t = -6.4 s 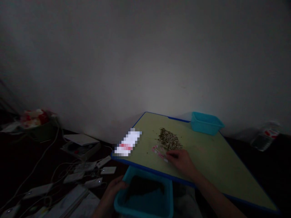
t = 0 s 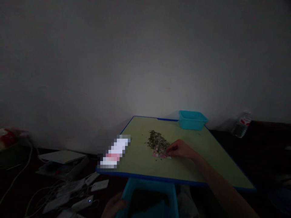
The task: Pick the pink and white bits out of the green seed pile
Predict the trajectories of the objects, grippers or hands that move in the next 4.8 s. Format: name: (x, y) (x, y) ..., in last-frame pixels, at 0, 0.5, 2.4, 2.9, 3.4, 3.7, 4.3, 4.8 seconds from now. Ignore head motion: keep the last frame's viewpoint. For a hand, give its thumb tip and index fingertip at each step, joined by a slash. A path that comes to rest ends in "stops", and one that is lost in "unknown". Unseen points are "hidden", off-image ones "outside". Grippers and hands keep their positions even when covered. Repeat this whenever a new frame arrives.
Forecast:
clear plastic scraper with pink print: (161, 152) (162, 145) (162, 146) (162, 148) (162, 149) (162, 149) (162, 151) (162, 153)
right hand: (170, 155)/(167, 152) (171, 148)/(168, 146) (170, 149)/(167, 147) (170, 151)/(167, 149) stops

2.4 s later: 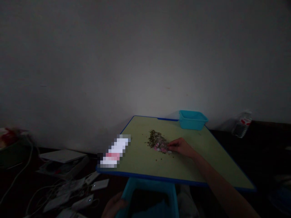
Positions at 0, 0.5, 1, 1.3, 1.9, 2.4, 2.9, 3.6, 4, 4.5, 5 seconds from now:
clear plastic scraper with pink print: (162, 146) (162, 148) (162, 148) (162, 149) (162, 151) (162, 152) (162, 154) (162, 155) (177, 150) (183, 159) (178, 159)
teal plastic tub with dark seeds: hidden (149, 201) (149, 201) (149, 201) (149, 201) (149, 201) (149, 201) (149, 201) (149, 200) (158, 203) (159, 202)
right hand: (170, 148)/(167, 147) (170, 150)/(167, 149) (170, 151)/(167, 149) (169, 152)/(167, 150) (170, 152)/(167, 150) (170, 153)/(167, 150) (170, 153)/(167, 151) (170, 154)/(167, 152) (186, 153)/(183, 151) (194, 163)/(190, 160) (188, 161)/(184, 158)

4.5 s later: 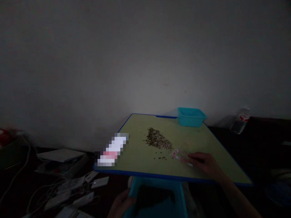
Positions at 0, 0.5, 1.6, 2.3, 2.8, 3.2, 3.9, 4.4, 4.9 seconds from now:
clear plastic scraper with pink print: (181, 156) (176, 157) (177, 158) (176, 158) (176, 159) (173, 156) (176, 153) (173, 153) (169, 153)
right hand: (192, 160)/(188, 157) (186, 158)/(182, 156) (186, 160)/(183, 158) (186, 160)/(182, 158) (186, 161)/(182, 159) (183, 158)/(179, 156) (185, 156)/(182, 154) (183, 156)/(179, 155) (179, 155)/(175, 154)

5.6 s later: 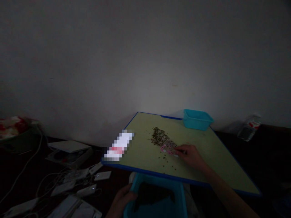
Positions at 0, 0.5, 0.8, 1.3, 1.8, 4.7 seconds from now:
clear plastic scraper with pink print: (169, 149) (169, 162) (168, 167) (168, 168) (168, 159) (186, 154)
right hand: (178, 151)/(174, 150) (179, 163)/(174, 161) (179, 167)/(174, 166) (179, 171)/(175, 170) (178, 162)/(174, 160) (197, 160)/(192, 157)

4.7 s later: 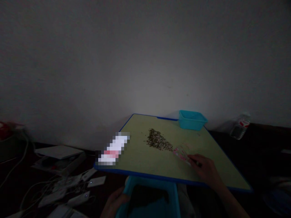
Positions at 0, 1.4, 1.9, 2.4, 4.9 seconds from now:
clear plastic scraper with pink print: (182, 155) (181, 156) (179, 155) (181, 155) (173, 153)
right hand: (192, 160)/(188, 157) (191, 161)/(186, 158) (190, 161)/(185, 158) (191, 161)/(186, 157) (184, 159)/(179, 154)

